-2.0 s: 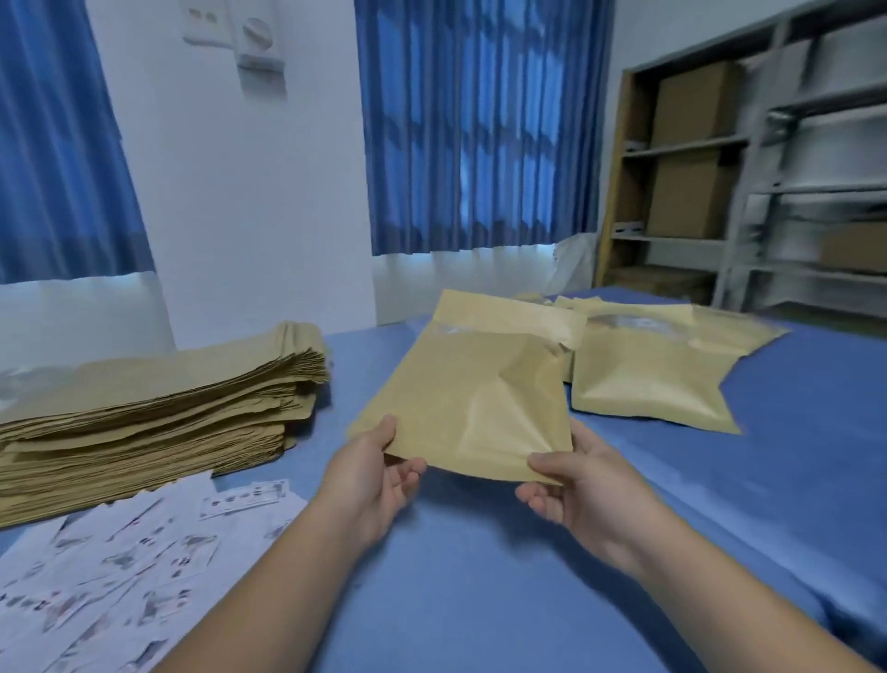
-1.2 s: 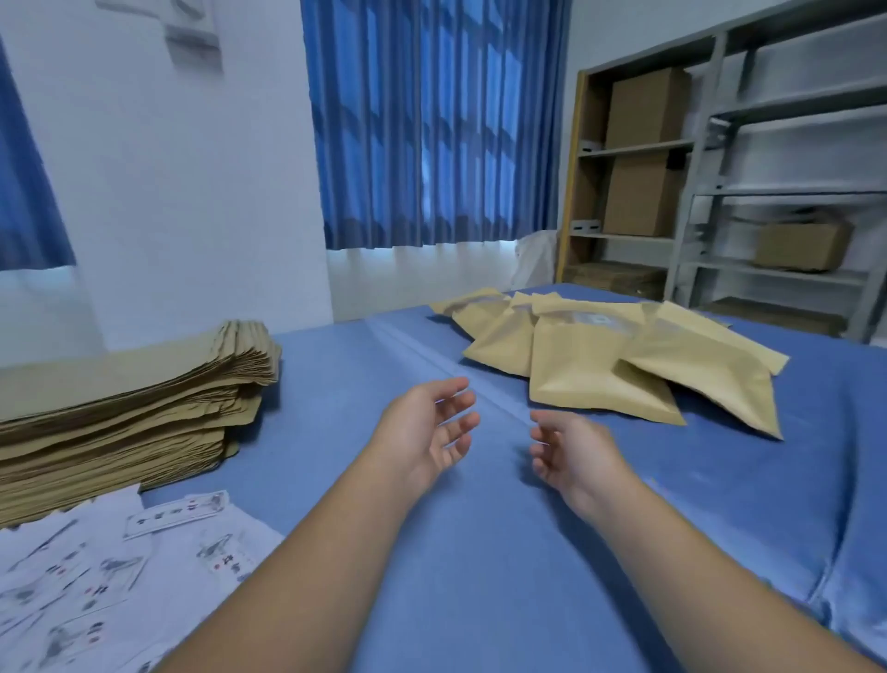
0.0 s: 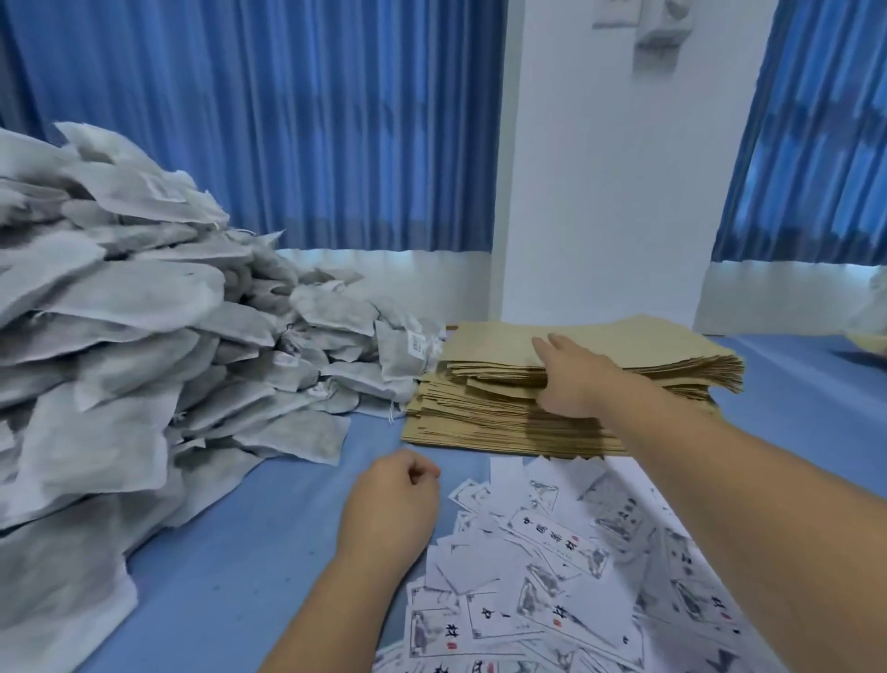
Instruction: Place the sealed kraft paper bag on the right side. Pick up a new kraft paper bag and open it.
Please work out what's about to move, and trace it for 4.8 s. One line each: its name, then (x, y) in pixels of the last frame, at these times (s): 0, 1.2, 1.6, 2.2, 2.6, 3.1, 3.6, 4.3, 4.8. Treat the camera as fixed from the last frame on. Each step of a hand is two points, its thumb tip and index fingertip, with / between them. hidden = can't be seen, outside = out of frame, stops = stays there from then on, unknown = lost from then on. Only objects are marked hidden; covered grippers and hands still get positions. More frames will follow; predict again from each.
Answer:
kraft paper bag: (582, 343) (622, 451) (575, 424) (515, 389) (537, 393) (633, 469) (665, 491) stops
left hand: (420, 468)/(438, 474) (417, 425)/(428, 428) (447, 418)/(420, 409) (424, 426)/(430, 418) (473, 448)/(481, 428) (502, 462)/(529, 475) (528, 478)/(527, 491) (532, 497)/(557, 505) (563, 482)/(544, 492)
right hand: (543, 394)/(536, 341) (709, 349)/(707, 344) unknown

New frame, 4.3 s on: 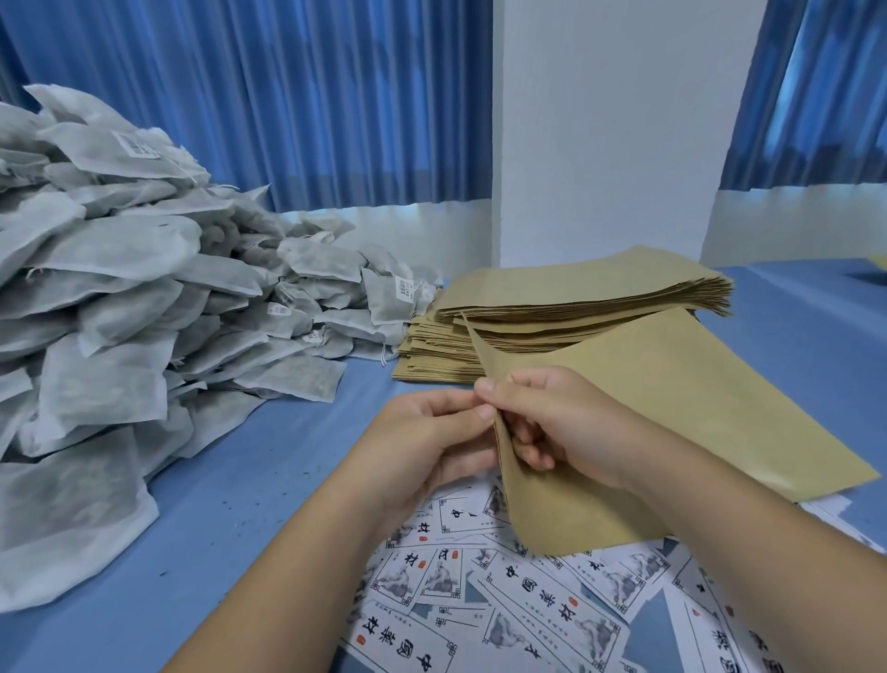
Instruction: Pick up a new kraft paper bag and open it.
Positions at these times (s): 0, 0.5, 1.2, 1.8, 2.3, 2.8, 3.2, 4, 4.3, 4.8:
kraft paper bag: (665, 423) (664, 423) (661, 427) (598, 411) (511, 274) (465, 307) (466, 314) (459, 324) (451, 324) (453, 302)
left hand: (493, 413)/(519, 419) (513, 393)/(507, 409) (515, 427)/(501, 419) (513, 408)/(505, 392) (496, 375)/(503, 388) (461, 387)/(472, 403) (449, 395)/(462, 400) (438, 396)/(437, 390) (438, 404)/(439, 394) (415, 389)/(408, 376)
right hand: (470, 384)/(501, 413) (490, 396)/(506, 412) (514, 395)/(540, 402) (503, 394)/(537, 402) (467, 360)/(487, 384) (471, 348)/(468, 366) (477, 320)/(485, 335) (507, 299)/(494, 302) (496, 302)/(475, 285) (534, 311)/(504, 300)

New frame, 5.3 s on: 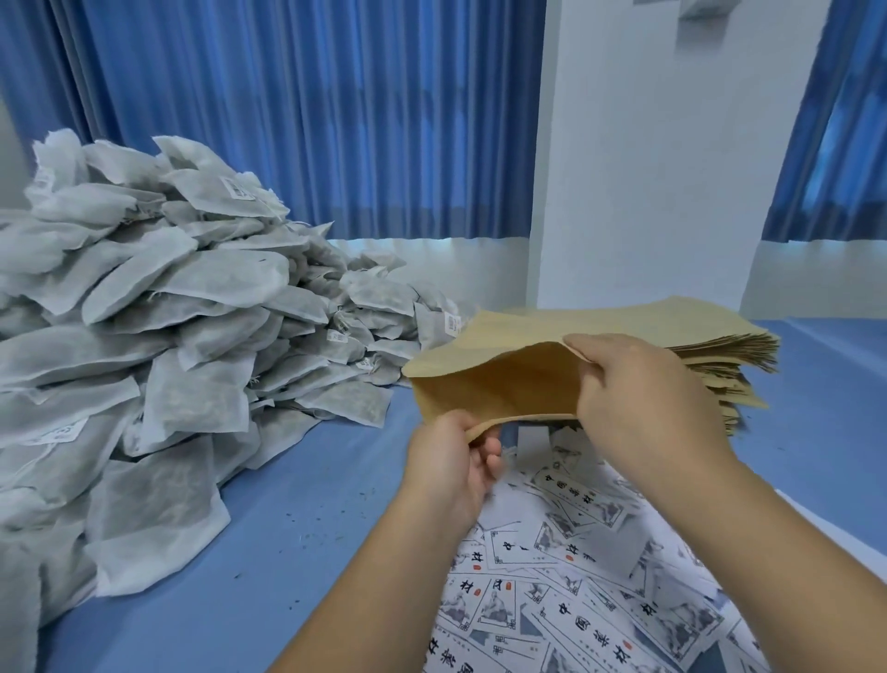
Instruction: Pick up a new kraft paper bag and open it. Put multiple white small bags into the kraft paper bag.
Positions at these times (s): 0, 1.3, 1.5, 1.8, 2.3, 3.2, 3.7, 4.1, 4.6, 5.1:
kraft paper bag: (520, 358) (505, 336) (504, 339) (507, 340) (512, 339) (518, 347) (520, 350) (519, 348) (539, 342) (535, 349)
bunch of white sachets: (222, 278) (222, 278) (238, 269) (226, 268) (218, 261) (362, 557) (362, 511) (371, 420) (498, 408) (491, 398)
left hand: (478, 436)/(480, 426) (270, 300)/(225, 227) (230, 276)/(211, 259) (223, 290)/(205, 241) (222, 284)/(237, 245) (374, 533)/(401, 533) (393, 533)/(385, 416) (391, 441)/(392, 399) (513, 441)/(508, 383) (503, 374)/(504, 386)
right hand: (594, 358)/(563, 351) (553, 356)/(502, 327) (549, 360)/(496, 334) (548, 360)/(497, 335) (563, 354)/(513, 332) (575, 354)/(521, 331) (574, 363)/(517, 341) (578, 362)/(518, 341) (578, 356)/(524, 334) (563, 367)/(510, 345)

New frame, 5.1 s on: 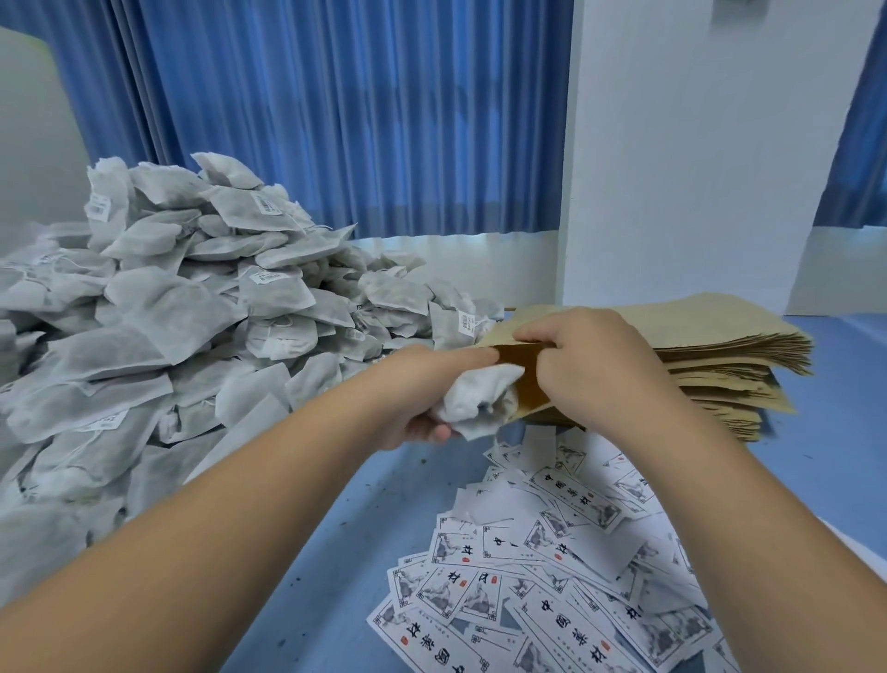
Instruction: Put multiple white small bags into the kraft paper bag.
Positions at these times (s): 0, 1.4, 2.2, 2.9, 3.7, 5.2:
kraft paper bag: (527, 350) (501, 366) (511, 361) (508, 362) (514, 354) (520, 369)
bunch of white sachets: (478, 397) (501, 388) (512, 384) (511, 388) hidden hidden
white sachet with tag: (373, 414) (373, 414) (383, 419) (395, 445) (491, 435) (508, 393)
left hand: (495, 374)/(495, 385) (291, 422)/(281, 427) (404, 446)/(408, 406) (391, 475)/(410, 416) (480, 426)/(489, 416) (486, 397)/(478, 395)
right hand: (553, 368)/(503, 345) (556, 367)/(499, 372) (564, 368)/(516, 356) (563, 374)/(511, 371) (569, 375)/(515, 360) (558, 360)/(507, 340)

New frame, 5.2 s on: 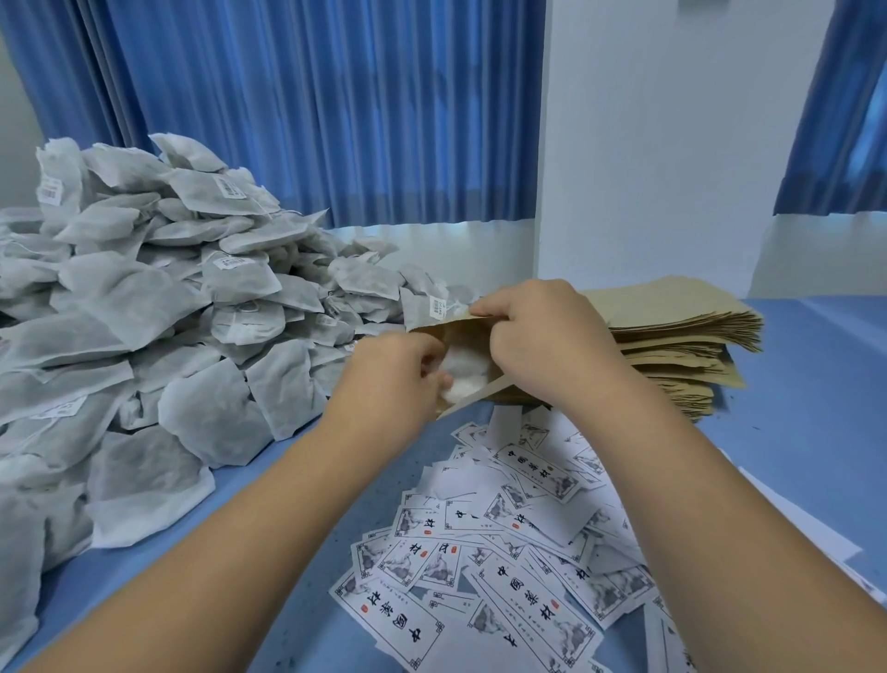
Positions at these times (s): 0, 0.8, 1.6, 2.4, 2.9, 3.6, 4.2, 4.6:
kraft paper bag: (478, 347) (464, 353) (458, 356) (470, 338) (460, 346) (467, 346) (494, 354) (521, 325)
white sachet: (284, 387) (284, 387) (294, 405) (480, 384) (483, 369) hidden hidden hidden
left hand: (448, 376)/(439, 374) (434, 340)/(435, 308) (339, 411)/(314, 407) (479, 403)/(483, 376) (437, 416)/(450, 409) (494, 365)/(506, 372) (488, 352)/(499, 340) (530, 374)/(534, 394)
right hand: (514, 337)/(466, 319) (495, 344)/(450, 328) (512, 344)/(466, 329) (529, 342)/(487, 324) (511, 341)/(469, 331) (514, 326)/(464, 308) (530, 319)/(476, 296) (592, 305)/(544, 273)

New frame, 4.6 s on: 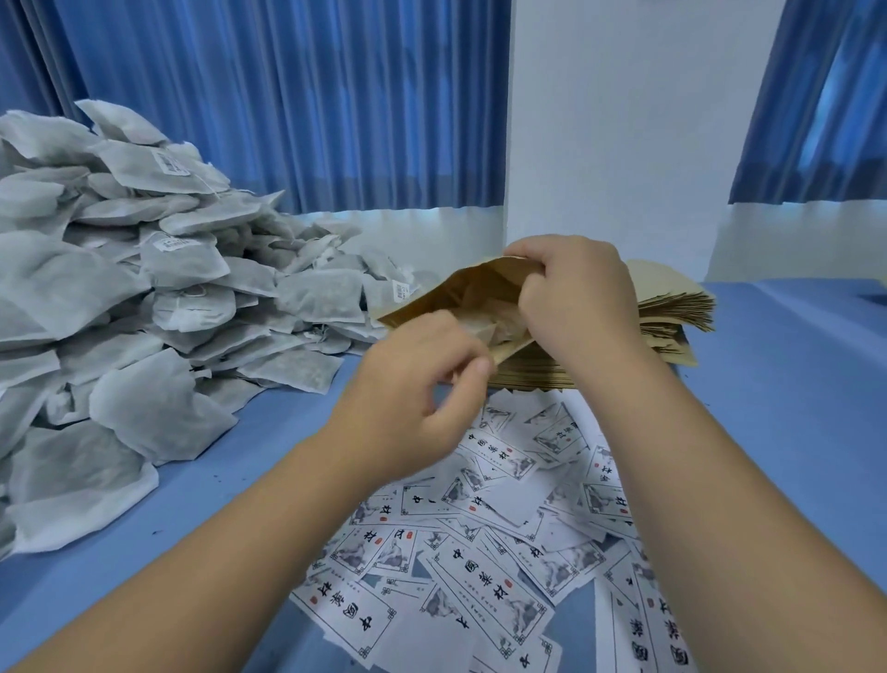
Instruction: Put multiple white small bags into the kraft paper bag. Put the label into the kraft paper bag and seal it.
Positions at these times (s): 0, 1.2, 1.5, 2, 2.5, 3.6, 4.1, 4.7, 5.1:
kraft paper bag: (478, 305) (473, 318) (468, 321) (436, 324) (425, 333) (483, 466) (495, 464) (487, 468) (488, 466)
white printed paper label: hidden (508, 444) (462, 350) (435, 353) (442, 365) (475, 607) (499, 596) hidden hidden
left hand: (481, 353)/(487, 374) (483, 430)/(491, 438) (426, 356)/(429, 360) (411, 381)/(424, 396) (425, 385)/(418, 391) (473, 597)/(515, 452) (475, 588)/(509, 436) (425, 531)/(442, 518) (405, 580)/(440, 555)
right hand: (547, 284)/(501, 252) (543, 289)/(497, 263) (517, 286)/(475, 265) (495, 291)/(453, 267) (469, 298)/(425, 277) (582, 522)/(508, 470) (591, 518)/(514, 464) (559, 558)/(485, 518) (530, 623)/(483, 573)

